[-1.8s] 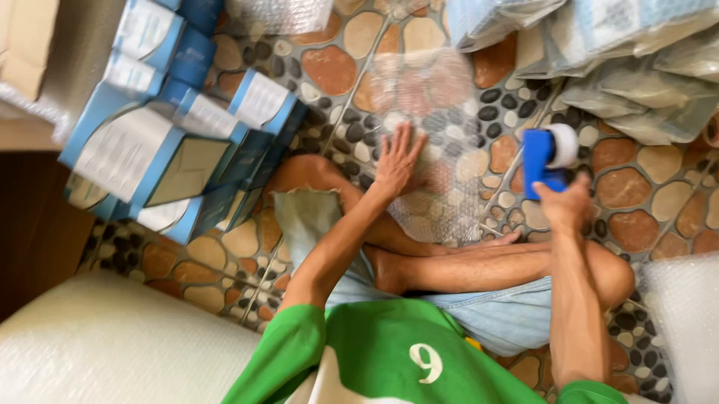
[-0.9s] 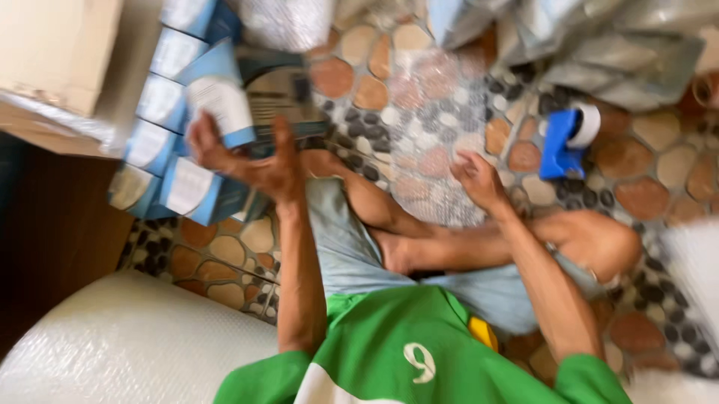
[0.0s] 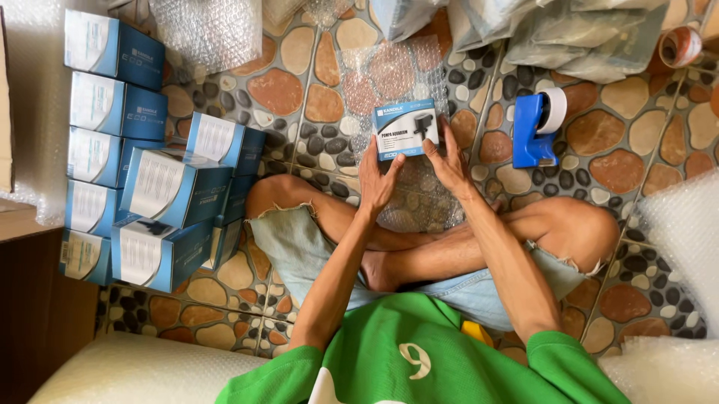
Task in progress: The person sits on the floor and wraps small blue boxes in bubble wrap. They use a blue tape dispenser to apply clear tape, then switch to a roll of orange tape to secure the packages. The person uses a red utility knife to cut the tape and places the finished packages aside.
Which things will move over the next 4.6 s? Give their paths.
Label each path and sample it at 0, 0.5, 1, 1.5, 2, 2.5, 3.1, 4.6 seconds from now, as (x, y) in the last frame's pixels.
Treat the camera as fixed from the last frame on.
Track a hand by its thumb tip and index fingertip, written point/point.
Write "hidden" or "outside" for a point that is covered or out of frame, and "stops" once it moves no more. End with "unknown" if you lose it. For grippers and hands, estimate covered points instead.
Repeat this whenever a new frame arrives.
blue tape dispenser: (537, 129) (537, 129) (537, 129) (537, 129) (537, 129) (537, 129) (477, 114) (465, 126)
small blue box: (406, 129) (410, 122) (410, 122) (411, 138) (413, 138) (415, 133) (402, 146) (404, 147)
bubble wrap sheet: (400, 132) (403, 127) (400, 105) (413, 116) (413, 127) (410, 133) (400, 147) (402, 146)
left hand: (404, 156)/(372, 136) (383, 205)/(387, 207) (370, 150)/(367, 153) (416, 172)/(427, 148) (419, 166)/(428, 144) (416, 168)/(425, 139) (423, 182)/(404, 146) (422, 181)/(400, 163)
right hand: (422, 138)/(439, 112) (425, 225)/(420, 204) (424, 152)/(431, 153) (420, 118)/(420, 110) (425, 111)/(434, 103) (439, 143)/(440, 129) (464, 148)/(492, 133) (500, 154)/(487, 162)

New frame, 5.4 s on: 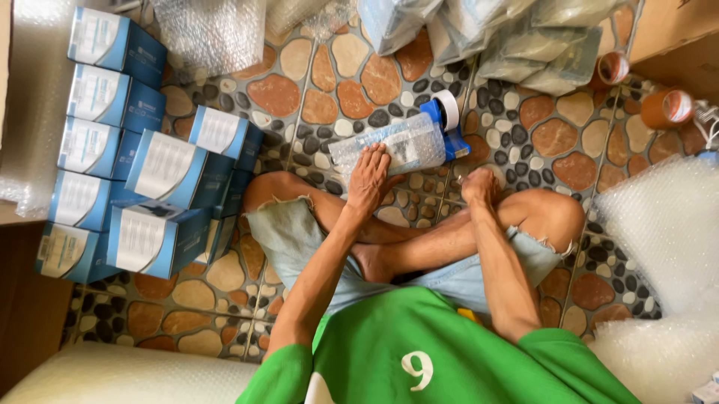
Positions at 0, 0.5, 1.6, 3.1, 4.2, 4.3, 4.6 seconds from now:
small blue box: (391, 149) (388, 145) (385, 144) (386, 136) (385, 135) (390, 132) (394, 134)
bubble wrap sheet: (389, 149) (385, 145) (385, 143) (386, 136) (385, 135) (390, 132) (394, 134)
left hand: (407, 177)/(387, 159) (406, 177)/(387, 154) (371, 159)/(355, 158) (405, 162)/(396, 146) (392, 150)/(387, 142) (398, 152)/(396, 136) (400, 162)/(400, 104)
right hand: (461, 178)/(466, 176) (388, 138)/(395, 142) (401, 157)/(407, 152) (459, 149)/(462, 143) (391, 130)/(412, 132) (404, 139)/(422, 131) (427, 180)/(434, 178)

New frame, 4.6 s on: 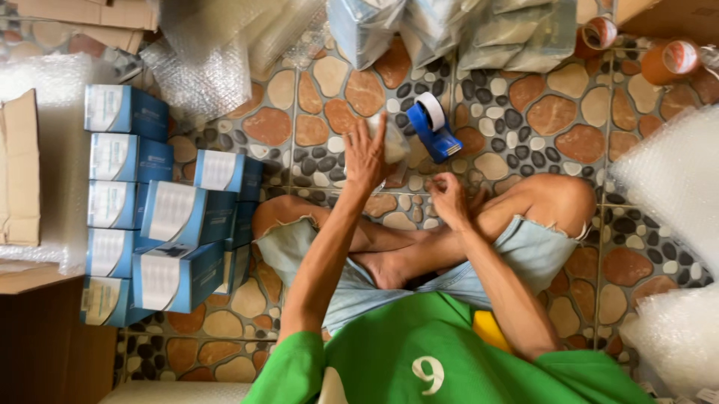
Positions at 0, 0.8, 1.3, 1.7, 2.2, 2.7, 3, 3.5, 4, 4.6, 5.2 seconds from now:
small blue box: (383, 143) (364, 168) (379, 139) (381, 149) stops
bubble wrap sheet: (383, 143) (364, 166) (379, 137) (381, 148) (378, 151) stops
left hand: (395, 169)/(383, 113) (367, 143)/(348, 150) (364, 156)/(350, 147) (365, 184)/(368, 157) (391, 189)/(384, 158) (393, 188)/(383, 160) (408, 179)/(384, 155) (388, 162)/(367, 149) (393, 162)/(374, 149) (387, 163)/(368, 147) (391, 161)/(360, 143)
right hand: (427, 181)/(434, 178) (386, 144)/(396, 145) (389, 153)/(401, 141) (374, 188)/(375, 156) (381, 129)/(396, 90) (393, 170)/(385, 161) (452, 146)/(453, 141) (458, 174)/(463, 176) (392, 153)/(412, 147) (456, 148)/(457, 144) (426, 167)/(429, 164)

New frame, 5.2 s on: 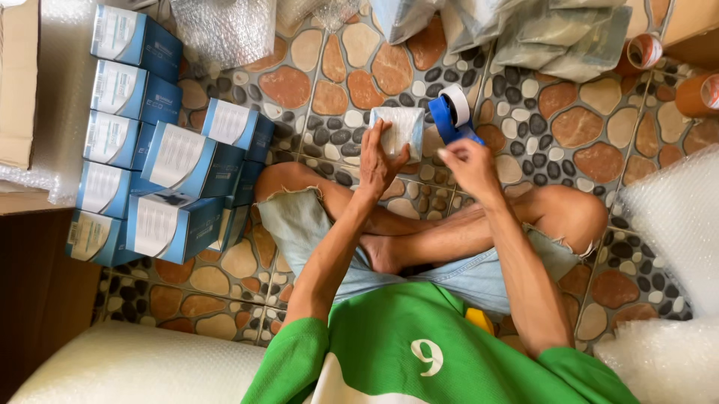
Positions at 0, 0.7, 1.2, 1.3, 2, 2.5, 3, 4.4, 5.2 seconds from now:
blue tape dispenser: (453, 117) (453, 117) (463, 115) (484, 109) (508, 123) stops
small blue box: (397, 132) (398, 126) (402, 119) (402, 121) (418, 128) (411, 132) (409, 145) stops
bubble wrap sheet: (397, 132) (398, 126) (402, 119) (402, 121) (418, 128) (411, 132) (409, 145) stops
orange tape roll: (698, 95) (698, 95) (698, 95) (698, 95) (698, 95) (666, 102) (468, 170) (426, 196) (415, 207)
left hand: (406, 143)/(379, 118) (417, 164)/(394, 116) (418, 141)/(385, 84) (415, 116)/(373, 94) (435, 148)/(425, 106) (427, 152)/(417, 113) (461, 187)/(461, 173) (425, 218)/(424, 222) (427, 240)/(419, 233)
right hand: (441, 155)/(444, 152) (391, 135)/(432, 95) (471, 141)/(487, 119) (490, 138)/(510, 117) (640, 94)/(651, 83) (647, 130)/(653, 122) (475, 185)/(469, 189) (447, 207)/(445, 199) (436, 218)/(446, 188)

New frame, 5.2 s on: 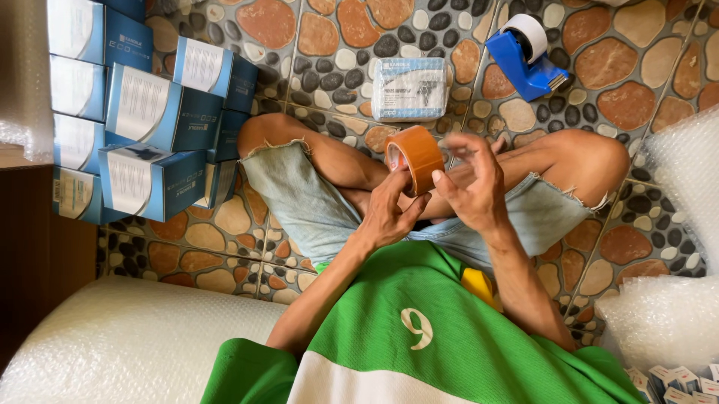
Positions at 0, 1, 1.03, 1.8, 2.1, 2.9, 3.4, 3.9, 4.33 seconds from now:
orange tape roll: (413, 159) (423, 209) (421, 209) (416, 199) (416, 197) (402, 159) (404, 154) (406, 157) (397, 138)
left hand: (427, 196)/(417, 189) (408, 214)/(399, 210) (407, 212)/(397, 209) (409, 180)/(390, 192) (416, 177)/(396, 187) (423, 193)/(399, 191) (428, 188)/(405, 188) (430, 187)/(415, 188) (416, 173)/(396, 164)
right hand: (436, 172)/(449, 137) (428, 209)/(426, 195) (426, 210)/(425, 197) (423, 193)/(412, 189) (428, 194)/(419, 191) (420, 180)/(442, 135) (429, 174)/(463, 139) (443, 163)/(451, 159) (427, 161)/(433, 140)

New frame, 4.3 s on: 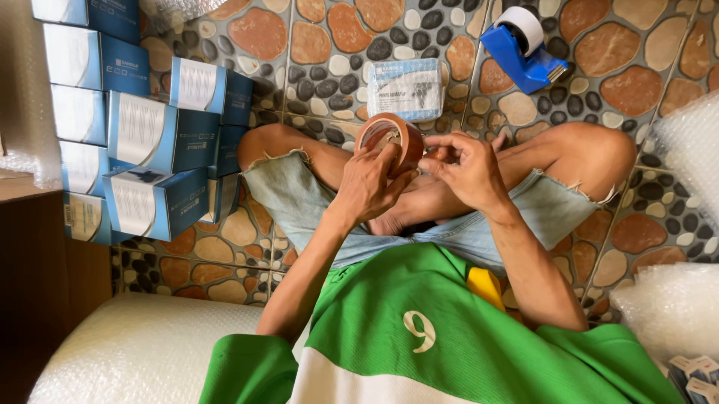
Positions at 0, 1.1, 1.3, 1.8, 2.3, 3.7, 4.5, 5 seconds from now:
small blue box: (406, 89) (406, 89) (406, 89) (406, 89) (406, 89) (425, 86) (451, 59) (512, 30)
bubble wrap sheet: (406, 89) (406, 89) (406, 89) (406, 89) (406, 89) (425, 86) (451, 59) (512, 30)
orange tape roll: (389, 144) (361, 123) (382, 143) (324, 96) (339, 106) (441, 55) (375, 104) (365, 103)
left hand: (412, 176)/(391, 169) (412, 153)/(378, 128) (404, 173)/(380, 159) (344, 94)/(337, 79) (374, 102)/(366, 91) (467, 57)/(448, 61) (385, 87)/(368, 97) unknown
right hand: (422, 163)/(427, 142) (448, 176)/(438, 173) (445, 135)/(470, 123) (492, 73)/(513, 72) (445, 98)/(454, 85) (487, 57)/(478, 55) (482, 58)/(482, 47) outside

